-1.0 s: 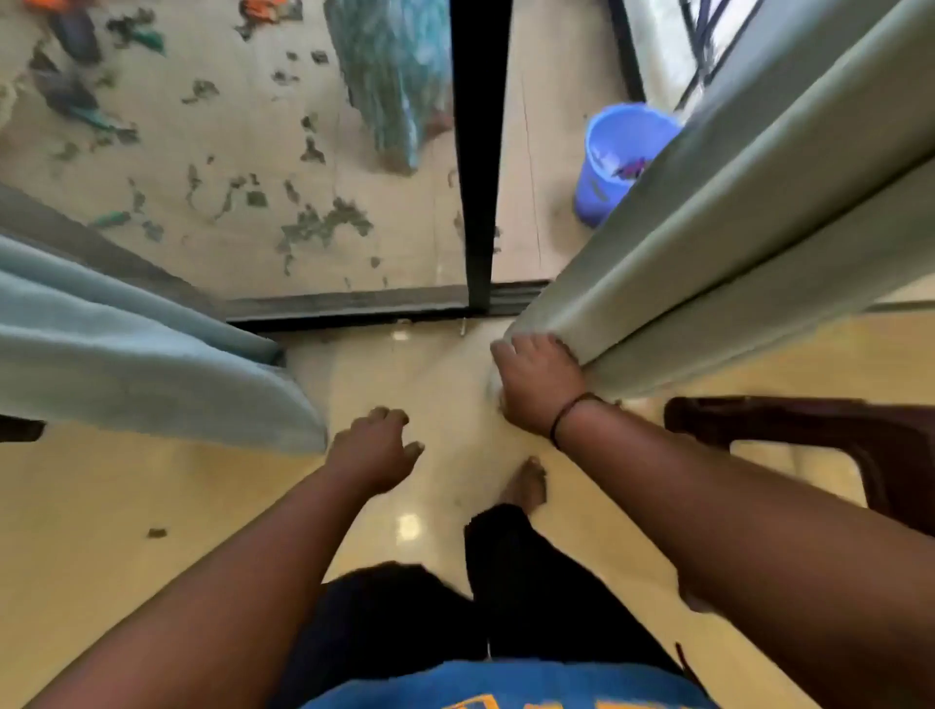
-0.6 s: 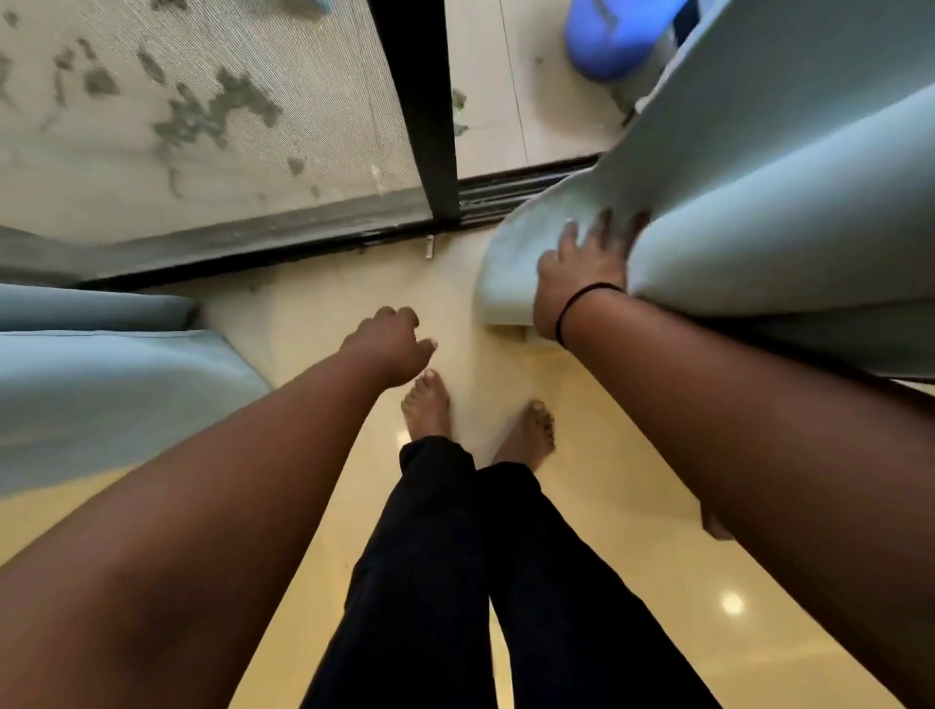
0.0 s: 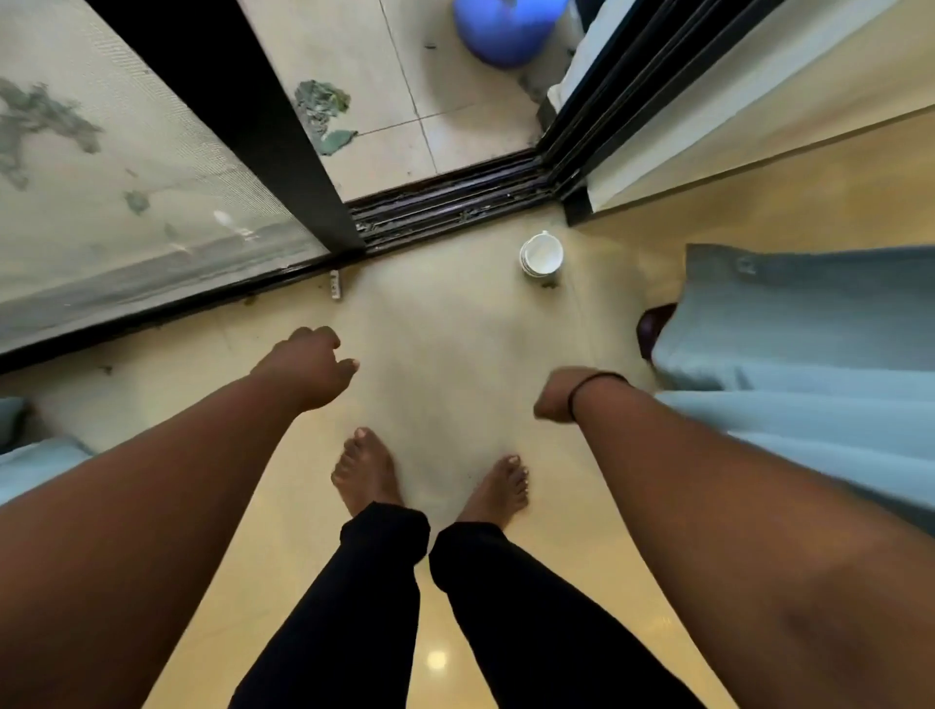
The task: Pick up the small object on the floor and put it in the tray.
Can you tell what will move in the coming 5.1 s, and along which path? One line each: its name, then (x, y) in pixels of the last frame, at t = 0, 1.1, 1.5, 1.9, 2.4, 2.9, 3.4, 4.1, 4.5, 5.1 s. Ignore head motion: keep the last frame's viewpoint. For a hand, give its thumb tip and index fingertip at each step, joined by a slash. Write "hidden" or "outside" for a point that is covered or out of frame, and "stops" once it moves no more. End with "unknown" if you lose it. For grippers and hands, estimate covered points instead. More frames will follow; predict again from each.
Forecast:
small white rectangular piece: (335, 285) (362, 317) (375, 493) outside hidden hidden outside outside outside outside
small white cup: (541, 256) (507, 322) (479, 479) outside hidden hidden outside outside outside outside
pale blue-green knotted curtain: (811, 365) (670, 319) (770, 336) (657, 266) stops
left hand: (355, 357)/(331, 337) (362, 320)/(349, 319) (387, 489)/(373, 477) outside unknown
right hand: (542, 410)/(551, 397) (504, 335)/(504, 305) (487, 485)/(465, 445) outside/(535, 698) unknown

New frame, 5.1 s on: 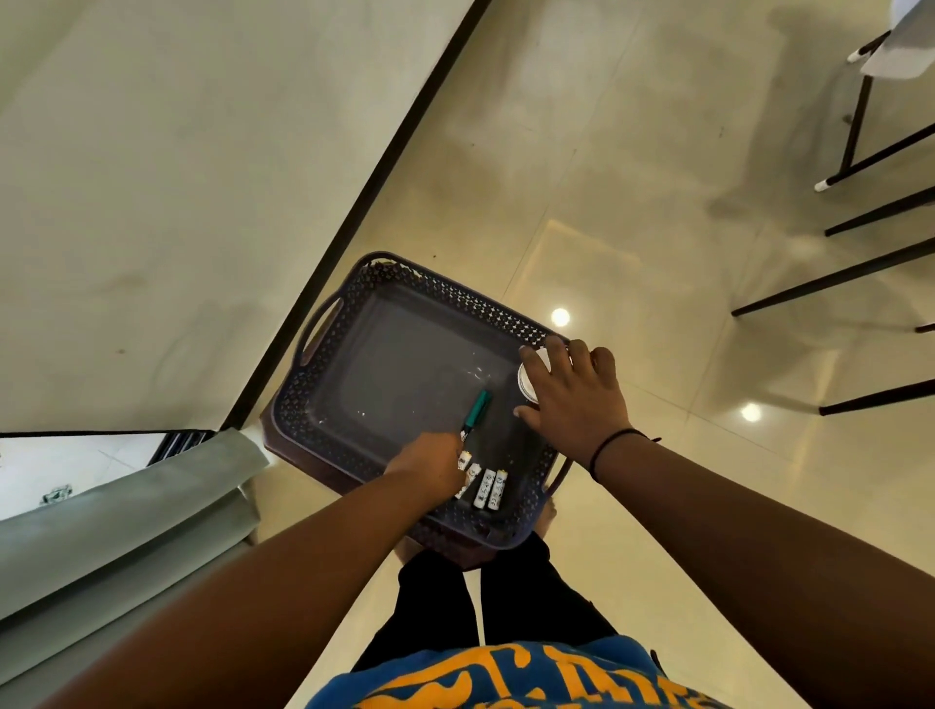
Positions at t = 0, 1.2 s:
right hand: (527, 415)/(539, 353) (537, 462)/(532, 403)

